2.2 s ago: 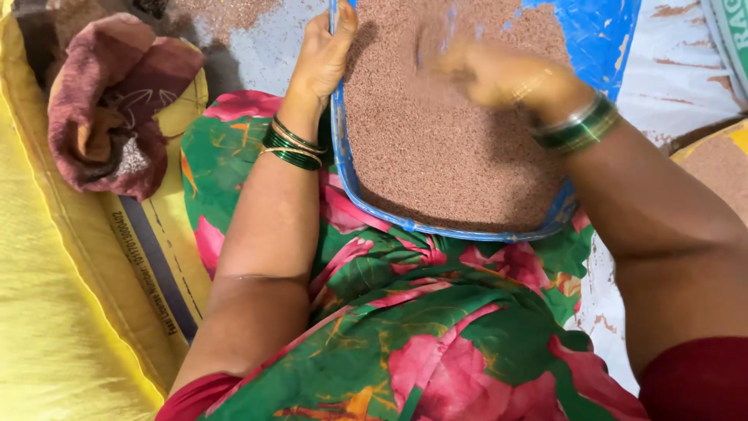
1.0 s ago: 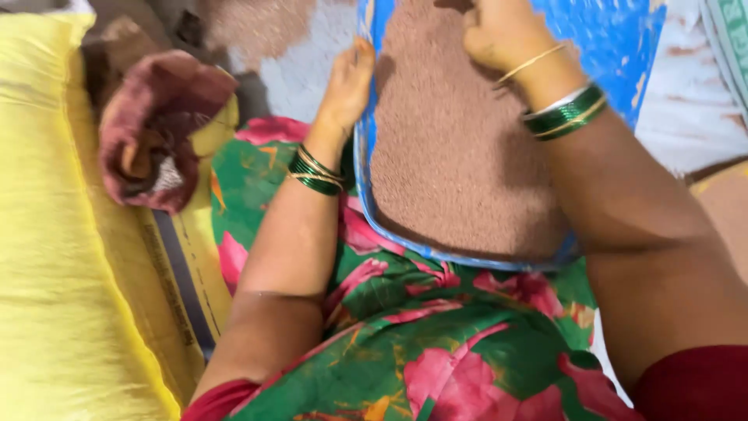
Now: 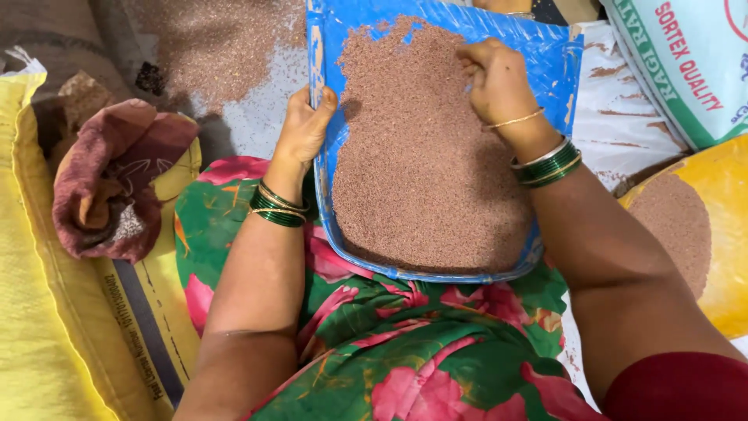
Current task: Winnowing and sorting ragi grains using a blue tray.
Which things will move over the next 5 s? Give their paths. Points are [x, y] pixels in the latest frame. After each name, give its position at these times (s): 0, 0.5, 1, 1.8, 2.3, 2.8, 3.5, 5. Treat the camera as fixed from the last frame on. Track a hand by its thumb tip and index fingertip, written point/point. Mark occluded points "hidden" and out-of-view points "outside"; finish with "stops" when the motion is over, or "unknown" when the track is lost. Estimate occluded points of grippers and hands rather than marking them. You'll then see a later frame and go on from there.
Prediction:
blue woven winnowing tray: [437, 140] [451, 147] [456, 142] [457, 133] hidden hidden [444, 140] [428, 63]
left hand: [333, 87]/[336, 98] [342, 82]/[343, 94] [351, 90]/[351, 77] [350, 75]/[351, 81] unknown
right hand: [476, 72]/[451, 60] [443, 118]/[424, 113] [383, 182]/[377, 169] [421, 123]/[415, 125] [420, 187]/[415, 177] [428, 147]/[426, 149] unknown

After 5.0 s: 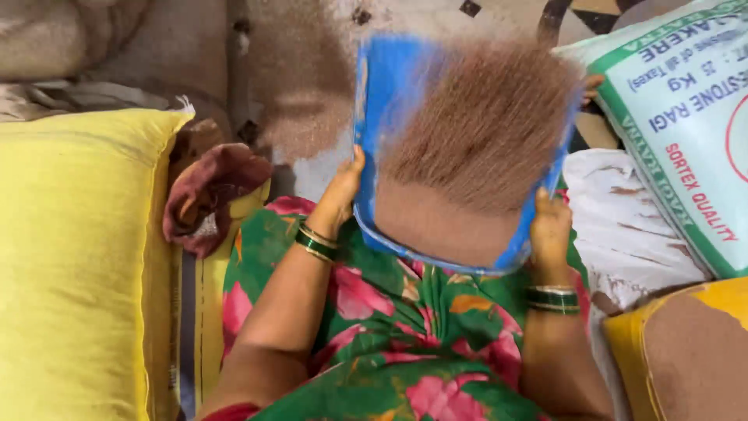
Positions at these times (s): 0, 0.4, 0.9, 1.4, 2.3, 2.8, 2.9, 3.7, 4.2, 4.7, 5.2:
blue woven winnowing tray: [465, 161] [525, 94] [501, 123] [470, 161] [468, 153] [492, 113] [457, 166] [473, 142] [469, 156] [457, 170] [459, 182]
left hand: [358, 142]/[378, 151] [366, 110]/[380, 118] [367, 120]/[371, 126] [365, 135]/[381, 151] [376, 148]/[385, 159] [378, 136]/[382, 138] [375, 157]/[377, 161] [390, 145]/[369, 135] [387, 154]/[390, 156] [382, 167]/[383, 166] [386, 177]/[386, 172]
right hand: [549, 190]/[544, 209] [609, 172]/[590, 205] [588, 182]/[565, 201] [565, 192]/[553, 215] [563, 186]/[547, 205] [575, 181]/[554, 196] [546, 190]/[537, 214] [561, 190]/[546, 210] [563, 193]/[553, 217] [549, 195]/[541, 220] [550, 197]/[541, 222]

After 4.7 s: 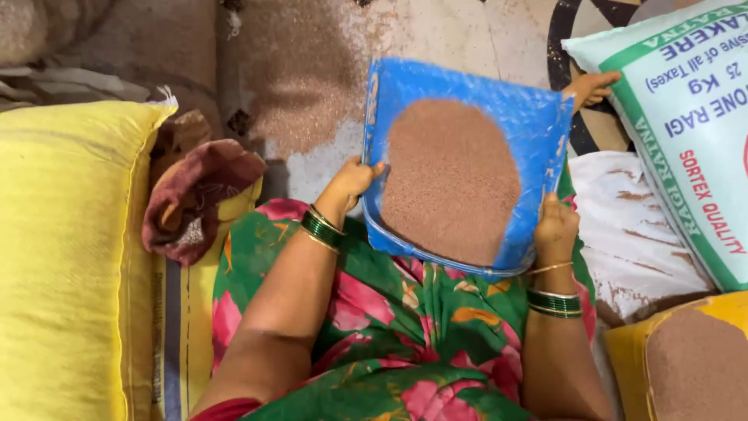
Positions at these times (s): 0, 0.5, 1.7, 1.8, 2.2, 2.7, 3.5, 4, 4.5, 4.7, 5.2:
blue woven winnowing tray: [462, 170] [463, 182] [468, 169] [493, 129] [465, 179] [461, 177] [505, 108] [498, 116] [472, 159] [464, 171] [479, 236]
left hand: [385, 164]/[385, 162] [389, 174]/[388, 169] [391, 167]/[390, 156] [398, 146]/[395, 121] [390, 176]/[388, 168] [389, 173]/[388, 165] [397, 145]/[398, 129] [389, 146]/[391, 131] [389, 167]/[391, 158] [377, 172]/[381, 162] [381, 245]/[382, 195]
right hand: [554, 198]/[545, 223] [556, 201]/[546, 226] [562, 202]/[550, 229] [584, 197]/[565, 221] [555, 206]/[544, 232] [556, 204]/[545, 224] [592, 185]/[569, 199] [590, 186]/[573, 213] [571, 201]/[559, 227] [575, 208]/[561, 234] [582, 281]/[579, 309]

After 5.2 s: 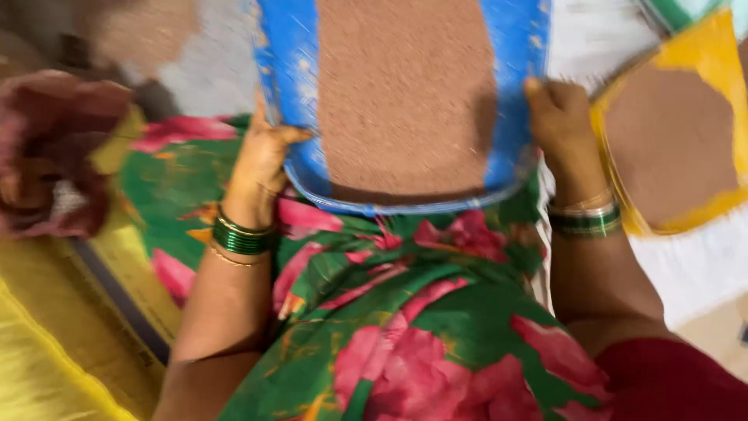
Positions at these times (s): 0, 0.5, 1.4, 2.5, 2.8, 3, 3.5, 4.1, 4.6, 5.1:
blue woven winnowing tray: [406, 76] [402, 85] [407, 88] [420, 75] [412, 81] [410, 79] [425, 81] [416, 73] [417, 67] [415, 51]
left hand: [305, 132]/[282, 72] [307, 138]/[281, 66] [313, 140]/[286, 70] [325, 138]/[292, 66] [318, 140]/[288, 66] [319, 143]/[289, 68] [325, 140]/[292, 69] [319, 138]/[289, 62] [318, 139]/[288, 62] [309, 138]/[288, 62]
right hand: [528, 81]/[532, 113] [479, 161]/[480, 150] [466, 160]/[464, 149] [385, 49]/[391, 49] [425, 32]/[413, 32] [422, 47]/[417, 47] [379, 98]/[357, 94] [419, 126]/[377, 115] [477, 154]/[473, 155] [525, 120]/[527, 116]

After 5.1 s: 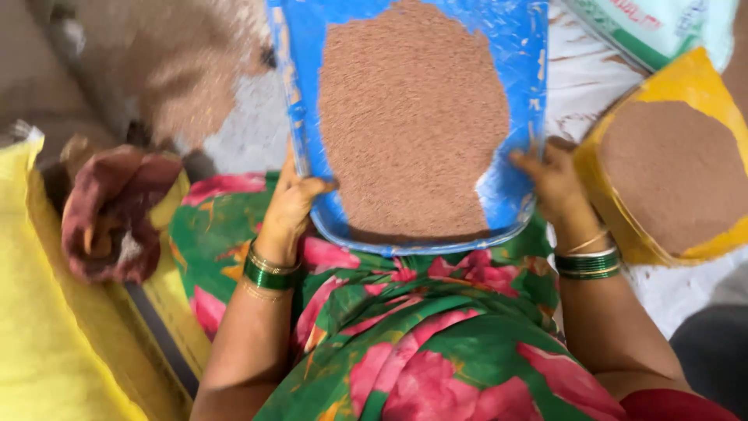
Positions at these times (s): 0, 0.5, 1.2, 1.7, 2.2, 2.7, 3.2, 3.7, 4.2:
blue woven winnowing tray: [415, 111] [650, 89] outside [457, 112] [377, 98] [382, 101] [425, 111] [396, 118] [399, 116]
yellow winnowing tray: [672, 164] [672, 164] [672, 164] [672, 164] [686, 193] outside [664, 4] [530, 18] [605, 54]
left hand: [327, 188]/[309, 128] [477, 26]/[502, 1] [484, 63]/[482, 55] [387, 97]/[389, 69] [297, 116]/[300, 82] [302, 115]/[308, 75] [339, 110]/[326, 22] [307, 119]/[285, 49] [310, 129]/[289, 64]
right hand: [520, 161]/[522, 158] [581, 260]/[596, 246] outside [629, 233]/[586, 211] [608, 227]/[606, 229] [685, 219]/[677, 214] [615, 194]/[631, 179] [554, 153]/[574, 139] [602, 139]/[607, 148]

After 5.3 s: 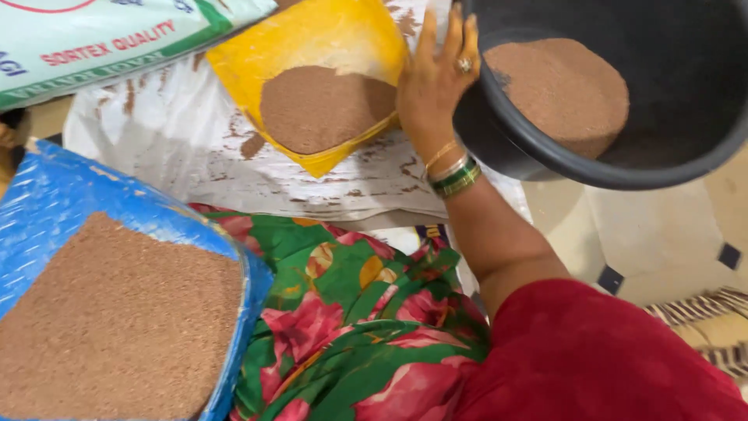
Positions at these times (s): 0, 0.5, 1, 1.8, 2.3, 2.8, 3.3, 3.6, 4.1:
blue woven winnowing tray: hidden hidden [97, 315] outside outside outside [57, 340] outside outside
large black plastic tub: [608, 70] [664, 73] [650, 110] hidden hidden hidden hidden hidden hidden
right hand: [407, 59]/[423, 29] [516, 64]/[512, 20] [315, 140]/[315, 99] [126, 292]/[117, 297] outside [49, 235]/[93, 238] [83, 243]/[123, 245] outside/[48, 256] [21, 226]/[67, 234]

